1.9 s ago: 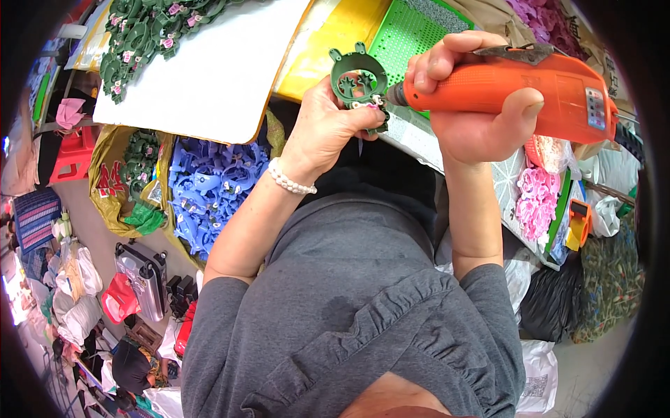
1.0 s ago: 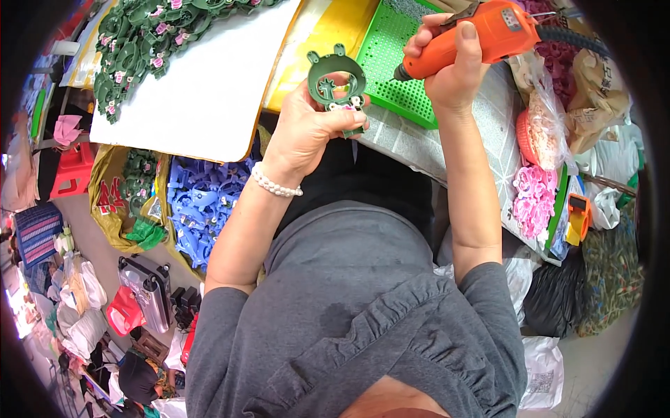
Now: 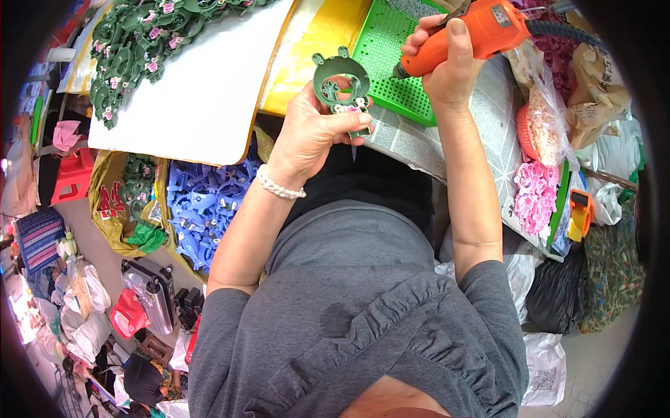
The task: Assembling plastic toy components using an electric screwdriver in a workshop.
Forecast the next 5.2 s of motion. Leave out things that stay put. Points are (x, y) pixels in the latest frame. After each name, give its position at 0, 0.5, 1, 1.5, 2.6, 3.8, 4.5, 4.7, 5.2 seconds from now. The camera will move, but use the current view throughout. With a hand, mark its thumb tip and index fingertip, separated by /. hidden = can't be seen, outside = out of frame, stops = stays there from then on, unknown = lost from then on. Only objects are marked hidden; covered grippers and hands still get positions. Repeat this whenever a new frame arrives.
orange electric screwdriver: (466, 39) (531, 108) (499, 116) (490, 108) (504, 85) (510, 93) (513, 100) (511, 96) (508, 94)
green plastic toy frame with ears: (342, 90) (359, 87) (359, 86) (355, 82) hidden hidden hidden hidden hidden
green plastic toy frame with ears: hidden hidden hidden hidden hidden hidden outside (210, 38) (206, 65)
left hand: (370, 117)/(356, 88) (383, 116)/(367, 82) (382, 115)/(367, 81) (382, 111)/(359, 81) (148, 88)/(128, 82) (228, 13)/outside (238, 24)/(255, 6) (223, 68)/(240, 45) (210, 102)/(230, 77)
right hand: (456, 23)/(429, 19) (603, 174)/(525, 42) (570, 180)/(466, 48) (554, 172)/(440, 54) (527, 86)/(475, 49) (519, 93)/(475, 60) (520, 99)/(476, 65) (519, 96)/(475, 63) (521, 93)/(473, 58)

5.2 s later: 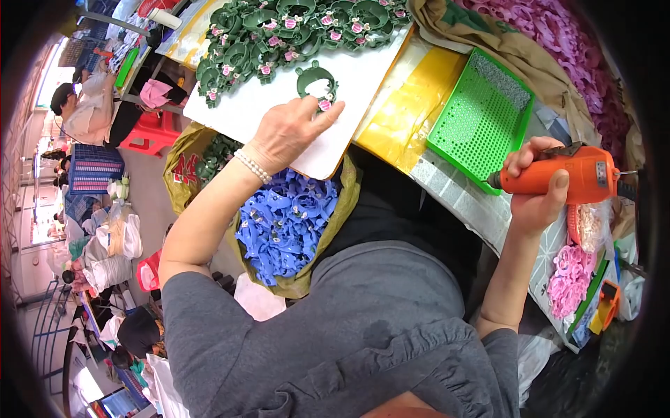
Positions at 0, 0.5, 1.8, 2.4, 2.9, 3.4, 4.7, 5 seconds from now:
orange electric screwdriver: (557, 176) (559, 176) (554, 124) (528, 111) (525, 109) (524, 109) (543, 175) (541, 182)
green plastic toy frame with ears: (317, 87) (318, 87) (378, 139) (410, 157) (409, 155) (417, 148) (433, 145) (432, 146)
left hand: (313, 120)/(336, 105) (331, 104)/(296, 106) (381, 160)/(391, 131) (414, 176)/(421, 153) (415, 174)/(422, 152) (425, 175)/(427, 145) (442, 171)/(427, 141) (445, 172)/(427, 142)
right hand: (566, 176)/(536, 138) (570, 176)/(538, 139) (544, 109)/(526, 98) (529, 97)/(505, 88) (526, 95)/(501, 90) (519, 90)/(499, 88) (582, 217)/(514, 129) (572, 221)/(508, 131)

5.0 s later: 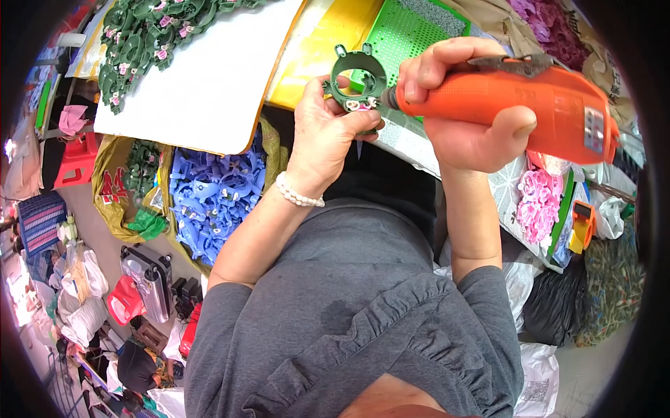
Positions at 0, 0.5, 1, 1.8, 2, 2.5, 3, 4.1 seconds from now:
orange electric screwdriver: (508, 102) (525, 102) (513, 99) (498, 90) (494, 89) (517, 108) (501, 89) (461, 45)
green plastic toy frame with ears: (358, 86) (357, 85) (347, 86) (353, 85) (353, 86) (346, 82) (311, 84) (322, 85)
left hand: (378, 111)/(351, 83) (376, 110)/(354, 83) (366, 110)/(345, 83) (372, 111)/(348, 86) (372, 112)/(349, 87) (366, 107)/(345, 75) (303, 90)/(324, 73) (341, 108)/(322, 77)
right hand: (554, 147)/(452, 47) (583, 171)/(481, 37) (572, 153)/(472, 41) (541, 128)/(441, 38) (532, 123)/(430, 39) (578, 185)/(476, 40) (543, 112)/(461, 45) (450, 26)/(430, 19)

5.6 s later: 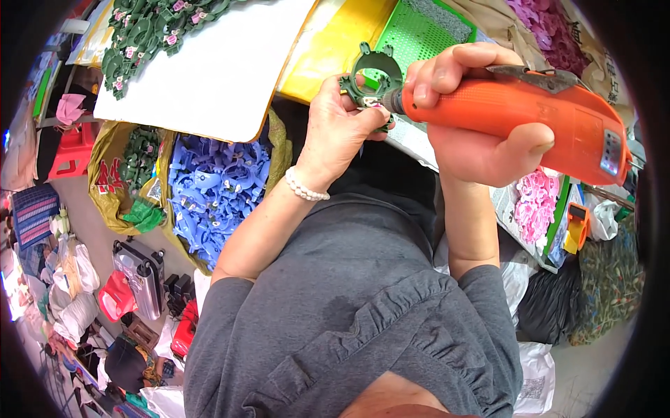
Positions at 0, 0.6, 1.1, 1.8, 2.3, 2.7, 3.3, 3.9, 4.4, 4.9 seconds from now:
orange electric screwdriver: (513, 113) (500, 124) (536, 133) (522, 123) (520, 116) (520, 106) (493, 45) (471, 47) (471, 48) (528, 90)
green plastic toy frame with ears: (374, 84) (378, 88) (215, 91) hidden hidden hidden hidden hidden hidden hidden
green plastic toy frame with ears: hidden hidden hidden outside outside outside (318, 61) (328, 90) (339, 93) (352, 98)
left hand: (385, 108)/(368, 81) (395, 111)/(377, 87) (232, 112)/(208, 91) (154, 50)/(134, 47) outside outside (315, 84)/(315, 62) (348, 108)/(343, 85) (356, 113)/(354, 88) (377, 119)/(363, 89)
right hand: (566, 179)/(472, 54) (544, 176)/(454, 68) (575, 171)/(521, 83) (539, 132)/(498, 85) (531, 122)/(496, 84) (531, 110)/(490, 71) (483, 35)/(449, 21) (457, 34)/(432, 25) (458, 35)/(435, 26) (579, 126)/(500, 32)

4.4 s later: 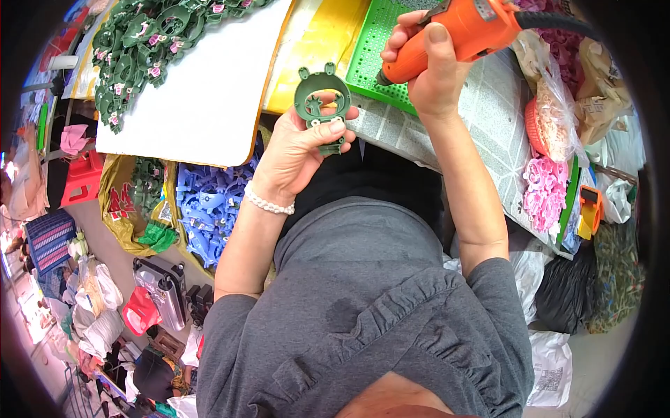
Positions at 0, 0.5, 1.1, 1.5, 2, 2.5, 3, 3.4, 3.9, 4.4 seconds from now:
orange electric screwdriver: (452, 38) (516, 82) (494, 109) (486, 133) (463, 34) (460, 31) (456, 31) (495, 45) (508, 114) (488, 108)
green plastic toy frame with ears: (322, 104) (336, 107) (344, 105) (348, 108) (321, 96) (331, 97) (339, 100) (342, 95) (363, 88) (355, 87)
left hand: (341, 124)/(338, 96) (363, 127)/(347, 97) (374, 128)/(351, 95) (378, 127)/(357, 101) (346, 113)/(326, 81) (355, 118)/(338, 86) (360, 119)/(346, 87) (364, 118)/(350, 88) (380, 111)/(361, 85) (385, 108)/(362, 88)
right hand: (434, 26)/(411, 18) (580, 119)/(476, 18) (544, 152)/(433, 51) (494, 163)/(402, 74) (451, 25)/(422, 10) (445, 20)/(422, 13) (440, 20)/(418, 15) (523, 51)/(451, 8) (579, 205)/(454, 38) (549, 174)/(434, 57)

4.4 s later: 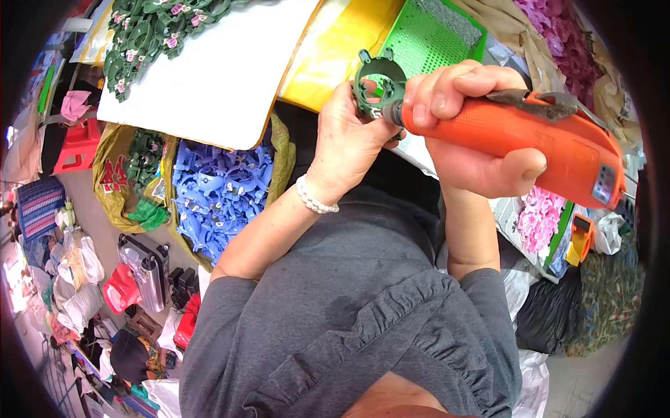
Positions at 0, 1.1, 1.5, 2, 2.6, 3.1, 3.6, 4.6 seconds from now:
orange electric screwdriver: (513, 136) (518, 119) (521, 128) (525, 125) (485, 57) (480, 55) (475, 51) (521, 129)
green plastic toy frame with ears: hidden hidden outside outside (304, 91) (334, 96) (333, 96) (356, 104)
left hand: (405, 116)/(385, 93) (146, 41)/(145, 51) (163, 4)/(165, 12) (143, 8)/(143, 17) (283, 79)/(318, 70) (342, 110)/(352, 89) (351, 117)/(351, 92) (376, 133)/(372, 99)
right hand: (555, 203)/(474, 80) (541, 135)/(493, 76) (536, 137)/(499, 87) (532, 126)/(498, 80) (472, 46)/(446, 32) (466, 43)/(443, 30) (458, 36)/(440, 29) (579, 185)/(497, 68)

